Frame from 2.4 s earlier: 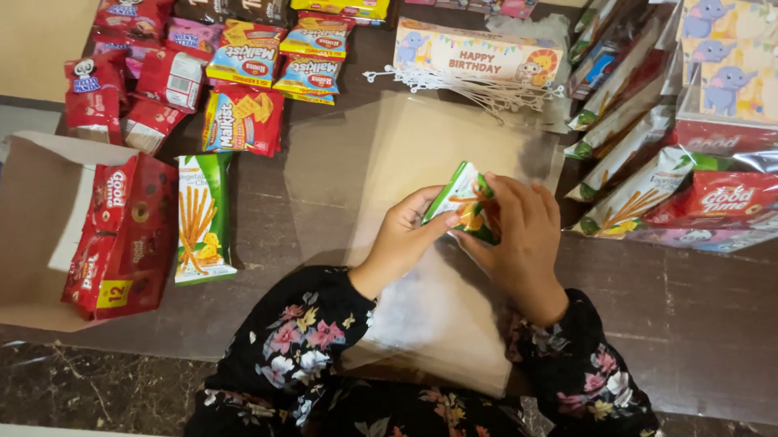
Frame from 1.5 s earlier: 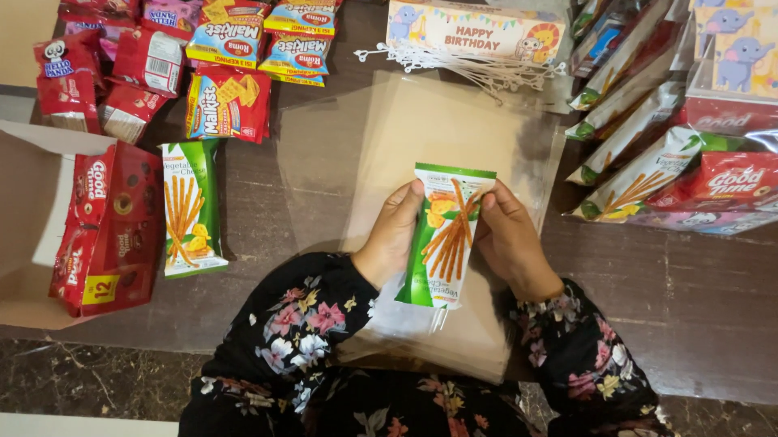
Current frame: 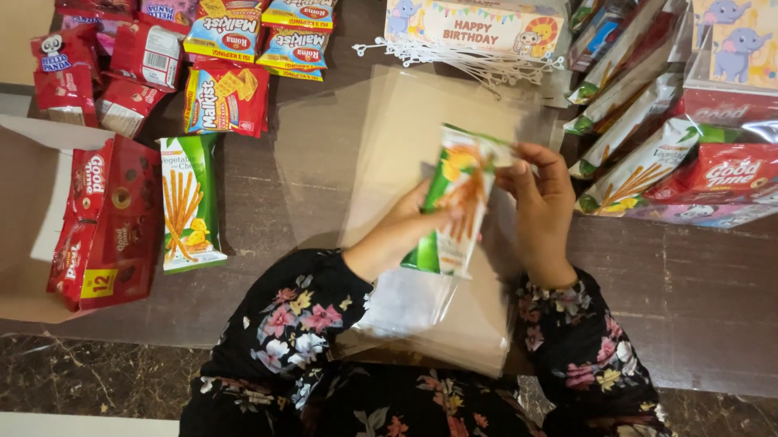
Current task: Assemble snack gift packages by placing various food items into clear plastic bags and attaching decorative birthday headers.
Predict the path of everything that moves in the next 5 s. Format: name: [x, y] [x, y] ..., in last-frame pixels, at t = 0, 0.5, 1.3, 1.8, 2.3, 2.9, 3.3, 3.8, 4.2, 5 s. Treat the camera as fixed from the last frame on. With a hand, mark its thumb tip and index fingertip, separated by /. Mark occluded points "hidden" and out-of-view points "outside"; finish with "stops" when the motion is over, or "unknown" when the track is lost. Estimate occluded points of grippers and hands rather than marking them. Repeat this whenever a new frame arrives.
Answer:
green and white vegetable stick snack packet: [458, 200] [415, 161] [396, 156] [389, 156] [413, 163] [426, 186] [450, 202] [460, 176] [465, 189] [456, 207]
left hand: [469, 216]/[468, 184] [420, 165]/[415, 135] [435, 185]/[401, 149] [415, 159]/[408, 135] [447, 200]/[432, 147] [417, 176]/[420, 138] [444, 211]/[423, 127] [442, 194]/[426, 130] [459, 206]/[462, 157] [463, 216]/[456, 161]
right hand: [523, 164]/[524, 148] [452, 215]/[469, 169] [451, 206]/[461, 200] [440, 218]/[436, 218] [437, 225]/[464, 161] [433, 228]/[458, 180] [437, 233]/[454, 178] [453, 207]/[486, 160] [447, 212]/[480, 161] [439, 221]/[459, 166]

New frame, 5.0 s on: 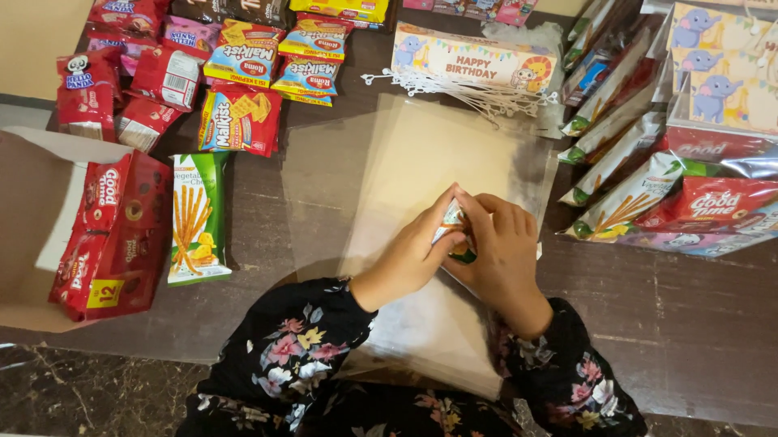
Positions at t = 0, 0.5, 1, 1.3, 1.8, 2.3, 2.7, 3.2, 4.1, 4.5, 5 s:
green and white vegetable stick snack packet: [456, 231] [453, 213] [565, 181] [574, 194] [583, 202] [520, 246] [503, 256] [518, 237] [482, 209] [466, 189] [462, 187]
clear plastic bag: [389, 218] [389, 218] [402, 217] [396, 211] [399, 210] [405, 212] [401, 210] [406, 209] [404, 220] [401, 217] [398, 225]
left hand: [462, 240]/[456, 187] [438, 211]/[418, 152] [432, 292]/[445, 245] [445, 243]/[466, 224] [449, 244]/[458, 212] [449, 236]/[461, 214] [448, 240]/[462, 223] [468, 255]/[488, 230] [475, 269]/[494, 249] [479, 270]/[500, 244] [523, 352]/[505, 280]
right hand: [439, 243]/[459, 192] [457, 247]/[474, 189] [531, 224]/[570, 181] [544, 229]/[583, 186] [564, 238]/[585, 180] [526, 295]/[523, 235] [511, 298]/[501, 239] [522, 276]/[533, 221] [529, 261]/[538, 197] [516, 237]/[527, 205] [501, 252]/[487, 224]

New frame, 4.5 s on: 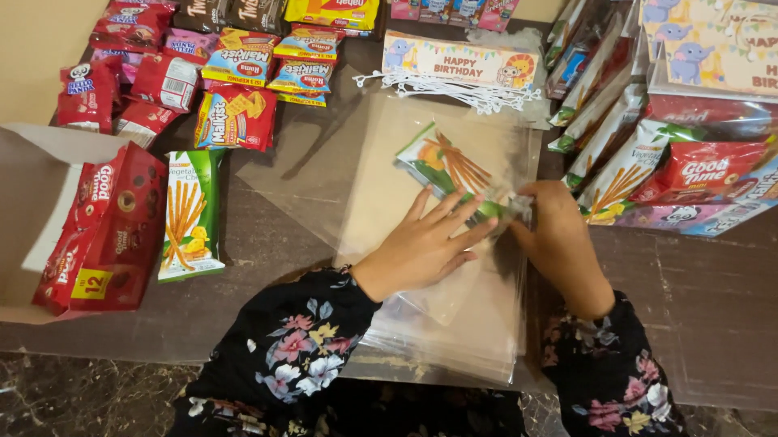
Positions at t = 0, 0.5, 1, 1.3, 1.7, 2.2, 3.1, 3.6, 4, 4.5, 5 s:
green and white vegetable stick snack packet: [458, 178] [454, 174] [435, 180] [431, 176] [430, 172] [425, 170] [425, 170] [397, 150] [382, 141] [375, 138] [385, 150]
clear plastic bag: [395, 206] [392, 214] [392, 227] [393, 225] [392, 224] [391, 223] [398, 222] [398, 221] [397, 222] [390, 221] [404, 227]
left hand: [477, 256]/[496, 226] [529, 343]/[505, 269] [535, 380]/[516, 300] [532, 388]/[520, 310] [528, 390]/[519, 311] [528, 391]/[521, 312] [522, 379]/[507, 308] [516, 384]/[500, 320] [518, 385]/[502, 316] [516, 388]/[502, 314] [544, 398]/[531, 363]
right hand: [512, 228]/[520, 194] [497, 238]/[482, 209] [466, 261]/[458, 212] [468, 236]/[461, 199] [459, 240]/[468, 211] [455, 245]/[463, 201] [455, 257]/[465, 220] [431, 257]/[434, 196] [422, 247]/[428, 186] [411, 232]/[416, 171] [423, 250]/[434, 171]

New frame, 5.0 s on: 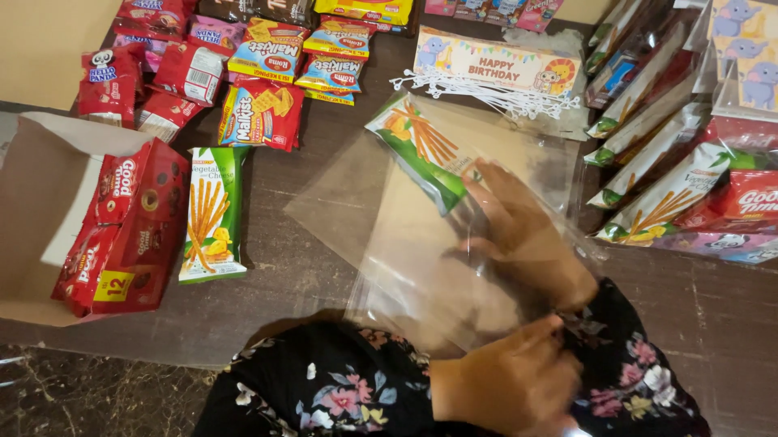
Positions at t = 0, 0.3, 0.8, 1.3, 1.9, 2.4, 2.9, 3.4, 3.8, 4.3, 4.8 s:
green and white vegetable stick snack packet: [421, 152] [425, 142] [431, 139] [430, 137] [439, 142] [438, 138] [433, 143] [438, 139] stops
clear plastic bag: [435, 233] [447, 237] [449, 235] [448, 233] stops
left hand: [579, 423]/[562, 381] [456, 193]/[442, 158] [445, 189]/[409, 144] [447, 187]/[408, 140] stops
right hand: [454, 258]/[472, 178] [441, 264]/[429, 189] [444, 222]/[447, 176] [444, 212]/[445, 173] [448, 214]/[447, 199] [459, 212]/[459, 180] [442, 222]/[444, 188] [446, 214]/[447, 185] [441, 219]/[437, 190] [445, 223]/[442, 194] [458, 210]/[457, 185]

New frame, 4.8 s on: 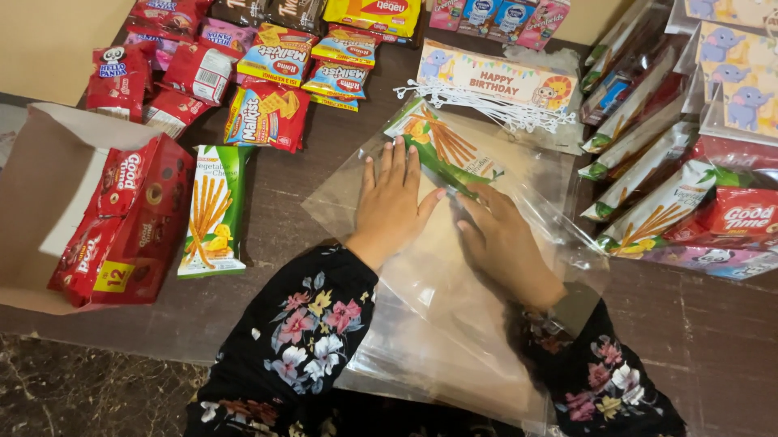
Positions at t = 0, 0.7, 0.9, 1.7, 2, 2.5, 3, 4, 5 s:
left hand: [444, 191]/[412, 151] [451, 202]/[428, 160] stops
right hand: [457, 219]/[456, 194] [449, 223]/[450, 187] [452, 230]/[452, 191] [465, 219]/[485, 188] [477, 214]/[489, 192] [463, 220]/[481, 179] [448, 223]/[444, 199] [447, 216]/[446, 183] [447, 234]/[459, 191]

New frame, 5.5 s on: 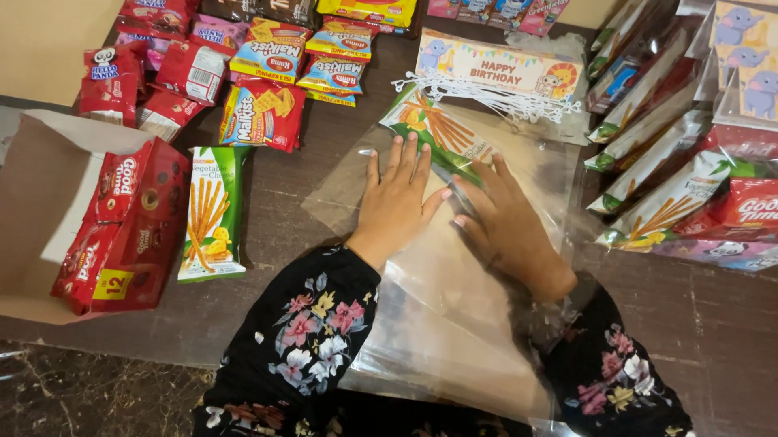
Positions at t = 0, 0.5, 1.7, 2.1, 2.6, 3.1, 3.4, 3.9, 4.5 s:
green and white vegetable stick snack packet: [435, 134] [435, 133] [439, 133] [438, 133] [437, 136] [433, 129] [424, 131] [419, 141] [442, 147]
clear plastic bag: [446, 231] [446, 230] [448, 231] [448, 232] [446, 230] [443, 227] [429, 225] [420, 240] [436, 245]
left hand: [449, 193]/[427, 148] [452, 194]/[429, 148] [450, 193]/[427, 147] [452, 188]/[432, 144] [447, 192]/[430, 157] [446, 193]/[427, 154] [430, 184]/[413, 148] [420, 183]/[407, 140] [434, 194]/[432, 153]
right hand: [449, 219]/[453, 176] [440, 220]/[454, 175] [455, 224]/[459, 178] [450, 221]/[456, 177] [438, 245]/[455, 188] [447, 239]/[462, 179] [438, 258]/[442, 196] [504, 402]/[455, 367] [608, 252]/[589, 238]

